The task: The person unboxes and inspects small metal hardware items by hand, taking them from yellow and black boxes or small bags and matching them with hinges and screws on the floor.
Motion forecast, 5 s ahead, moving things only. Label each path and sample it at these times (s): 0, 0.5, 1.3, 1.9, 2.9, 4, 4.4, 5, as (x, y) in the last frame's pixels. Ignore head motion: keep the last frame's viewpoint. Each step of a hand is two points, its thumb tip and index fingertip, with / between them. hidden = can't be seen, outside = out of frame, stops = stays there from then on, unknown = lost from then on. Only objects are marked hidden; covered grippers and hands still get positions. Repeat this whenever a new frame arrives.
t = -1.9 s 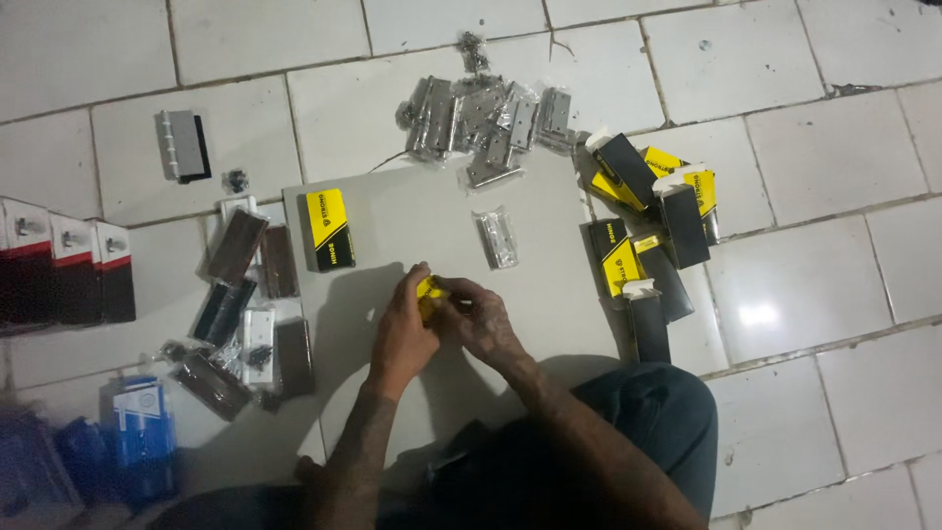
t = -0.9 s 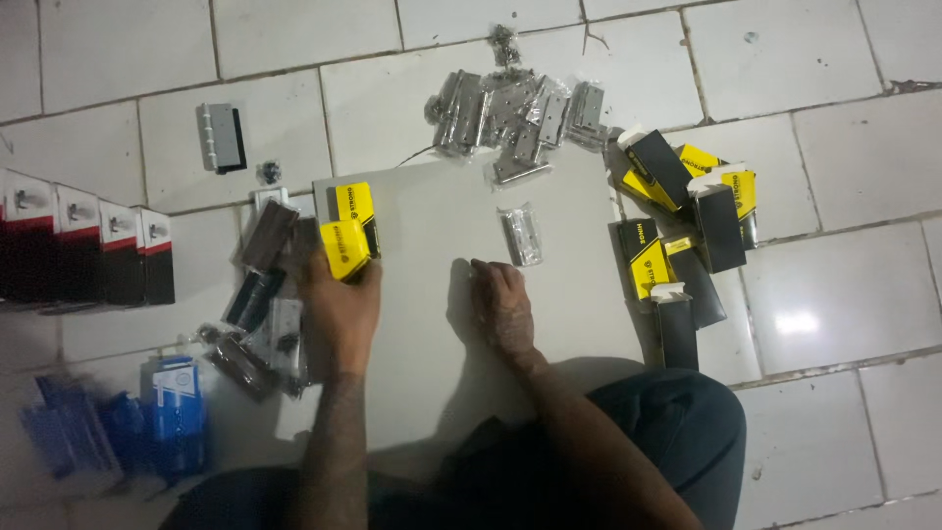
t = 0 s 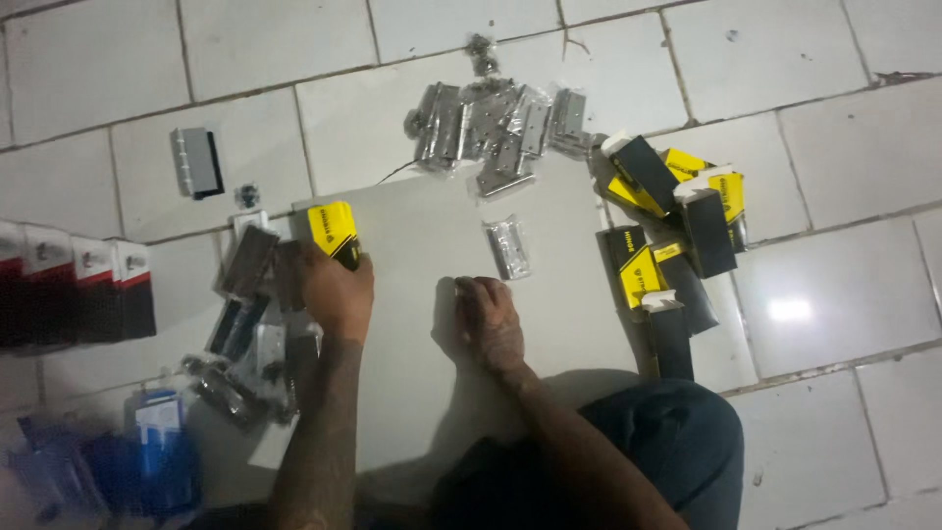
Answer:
silver hinge in clear bag: (508, 249) (509, 242) (545, 288) (501, 303) (457, 298) (490, 314) (478, 305) (525, 279)
silver hinge in clear bag: (506, 181) (506, 181) (509, 189) (444, 312) (442, 304) (482, 316) (470, 306) (523, 274)
left hand: (358, 261)/(311, 247) (367, 264)/(306, 235) (516, 217)/(506, 196) (443, 321)/(438, 312) (429, 305)/(443, 293) (477, 346)/(466, 309) (457, 325)/(465, 294) (501, 271)/(505, 254)
right hand: (458, 301)/(457, 281) (493, 272)/(509, 244) (543, 296)/(559, 281) (488, 304)/(486, 282) (468, 308)/(458, 314) (500, 298)/(494, 276) (488, 310)/(475, 265) (551, 271)/(554, 237)

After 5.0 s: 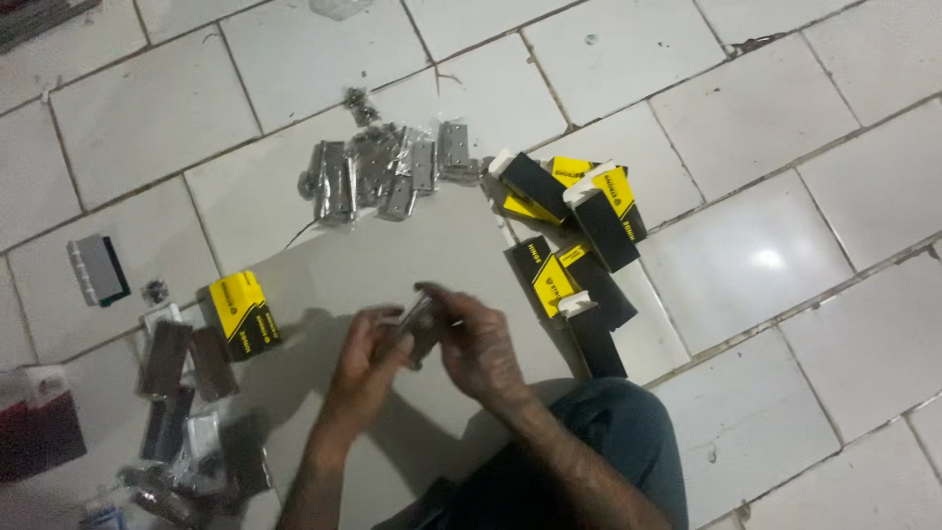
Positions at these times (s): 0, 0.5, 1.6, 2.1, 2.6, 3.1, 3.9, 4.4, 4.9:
yellow and black hinge box: (533, 184) (534, 183) (372, 401) (359, 378) (332, 375) (338, 378) (373, 373) (337, 370) (344, 367)
silver hinge in clear bag: (418, 321) (582, 238) (367, 347) (377, 335) (359, 367) (358, 374) (364, 373) (368, 372) (385, 342)
silver hinge in clear bag: (412, 318) (579, 241) (365, 351) (376, 338) (358, 368) (356, 376) (363, 375) (367, 374) (383, 345)
left hand: (392, 319)/(402, 298) (567, 197)/(501, 160) (363, 395)/(345, 359) (354, 382)/(340, 358) (340, 398)/(344, 372) (324, 406)/(346, 367) (370, 397)/(374, 350) (350, 385)/(303, 340) (361, 393)/(332, 345)
right hand: (435, 310)/(431, 276) (596, 229)/(623, 205) (381, 335)/(379, 297) (399, 324)/(396, 292) (400, 378)/(384, 382) (394, 376)/(382, 387) (390, 378)/(367, 367) (377, 385)/(359, 375) (387, 328)/(393, 288)

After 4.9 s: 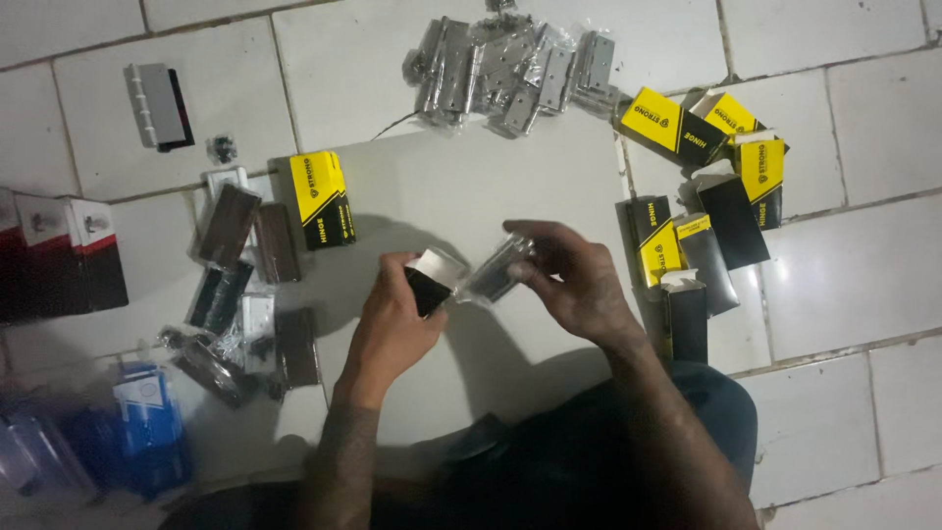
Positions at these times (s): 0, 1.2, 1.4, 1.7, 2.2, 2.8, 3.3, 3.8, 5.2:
yellow and black hinge box: (428, 284) (442, 280) (446, 280) (443, 280) (447, 280) (446, 282) (436, 280) (433, 287) (424, 282)
silver hinge in clear bag: (496, 271) (488, 253) (483, 255) (470, 256) hidden hidden hidden hidden hidden
silver hinge in clear bag: (493, 274) (487, 256) (481, 258) (469, 258) hidden hidden hidden hidden hidden
left hand: (441, 315)/(418, 257) (450, 300)/(444, 247) (450, 299)/(453, 244) (444, 299)/(442, 239) (445, 305)/(448, 247) (442, 305)/(445, 246) (452, 316)/(467, 277) (439, 310)/(449, 256) (437, 301)/(418, 241)
right hand: (502, 256)/(518, 214) (495, 248)/(512, 227) (472, 268)/(490, 242) (489, 264)/(484, 235) (473, 284)/(466, 287) (457, 296)/(454, 287) (498, 143)/(497, 122) (512, 108)/(516, 98) (460, 114)/(464, 107)

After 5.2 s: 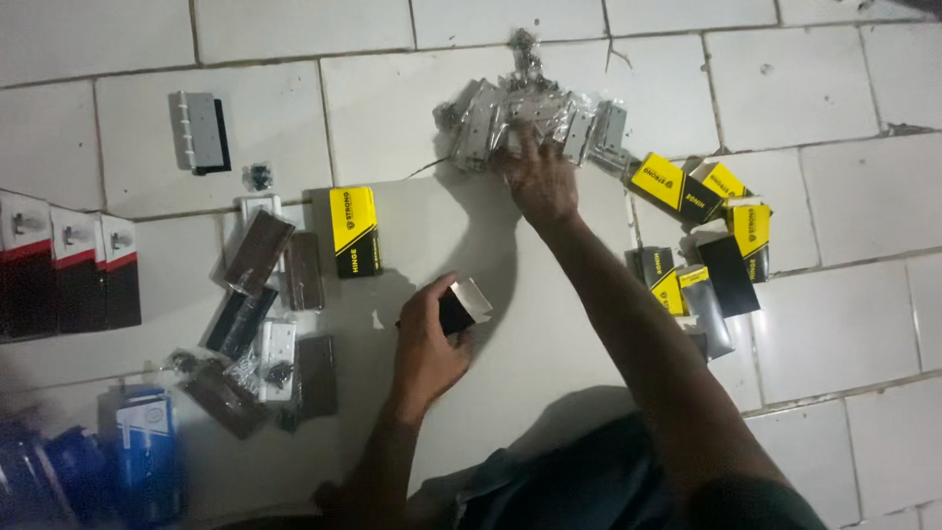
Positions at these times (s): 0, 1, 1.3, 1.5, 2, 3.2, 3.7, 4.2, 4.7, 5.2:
yellow and black hinge box: (456, 308) (467, 311) (466, 311) (457, 309) (458, 306) (458, 329) (466, 319) (470, 318) (466, 315) (452, 333)
small bag of screws: (515, 143) (488, 303) (484, 290) hidden hidden hidden hidden hidden hidden hidden
left hand: (466, 327)/(454, 268) (480, 336)/(467, 265) (479, 332)/(468, 270) (472, 328)/(453, 265) (481, 311)/(453, 273) (452, 296)/(442, 289) (478, 333)/(461, 291) (474, 337)/(462, 288) (467, 329)/(458, 279) (432, 286)/(427, 269)
right hand: (499, 156)/(503, 150) (492, 300)/(496, 292) (485, 306)/(484, 304) (483, 314)/(478, 309) (475, 300)/(483, 278) (473, 300)/(479, 289) (472, 294)/(476, 297) (479, 300)/(484, 301) (477, 322)/(476, 306) (479, 294)/(474, 265)

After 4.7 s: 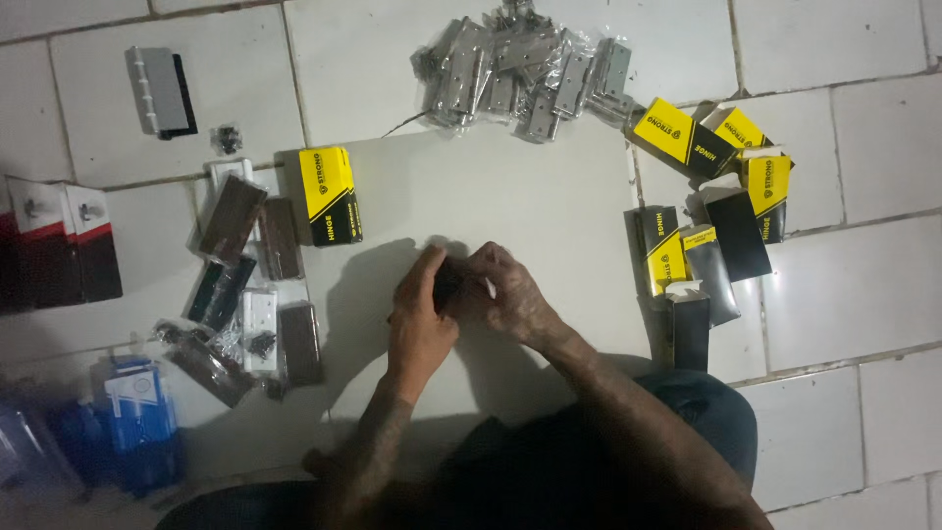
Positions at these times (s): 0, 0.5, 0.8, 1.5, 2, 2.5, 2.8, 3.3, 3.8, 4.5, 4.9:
yellow and black hinge box: (446, 287) (432, 305) (412, 286) (423, 273) (420, 267) (421, 265) (417, 261) (416, 265) (348, 240) (317, 207) (324, 184)
left hand: (451, 301)/(439, 249) (408, 257)/(405, 239) (372, 249)/(395, 233) (405, 252)/(391, 237) (408, 246)/(384, 239) (410, 249)/(383, 236) (393, 246)/(371, 238) (368, 251)/(368, 251) (312, 253)/(309, 248) (345, 242)/(285, 232) (346, 210)/(298, 196)
right hand: (452, 296)/(457, 277) (459, 265)/(456, 234) (424, 327)/(425, 257) (439, 316)/(440, 284) (445, 300)/(443, 262) (451, 295)/(447, 261) (448, 286)/(443, 246) (436, 297)/(438, 240) (386, 234)/(359, 196) (308, 189)/(278, 161) (483, 262)/(489, 207)

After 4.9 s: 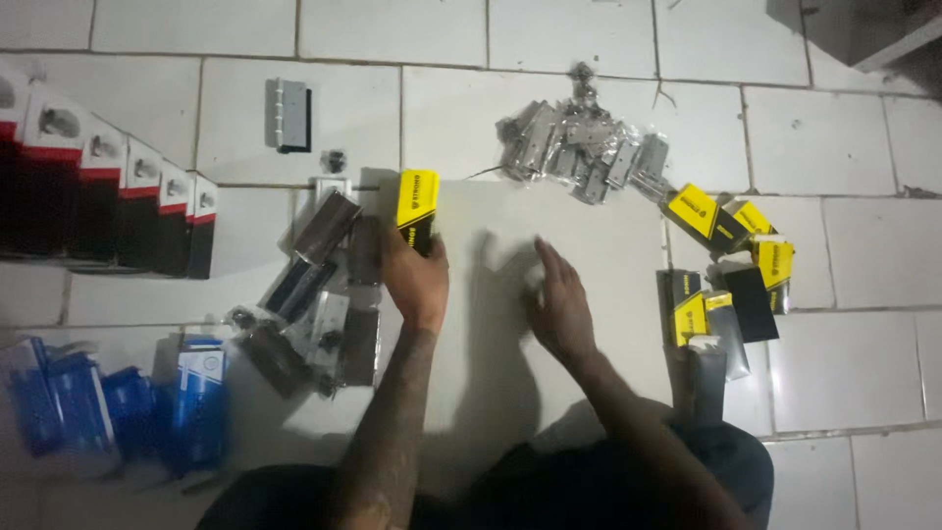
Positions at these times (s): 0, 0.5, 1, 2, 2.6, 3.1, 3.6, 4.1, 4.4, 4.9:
yellow and black hinge box: (706, 378) (706, 378) (706, 378) (727, 342) (762, 327) (696, 294) (692, 295) (696, 294) (706, 314) (699, 306)
left hand: (425, 234)/(388, 216) (434, 234)/(388, 213) (430, 235)/(390, 216) (495, 392)/(477, 351) (479, 417)/(467, 377) (461, 387)/(444, 357) (497, 406)/(482, 368) (489, 412)/(476, 372) (496, 420)/(482, 379) (499, 421)/(486, 380)
right hand: (532, 299)/(545, 251) (533, 310)/(550, 271) (531, 307)/(549, 270) (674, 336)/(721, 322) (747, 308)/(769, 289) (666, 312)/(708, 287) (679, 317)/(709, 286) (672, 310)/(723, 270) (713, 306)/(759, 287) (726, 328)/(749, 321)

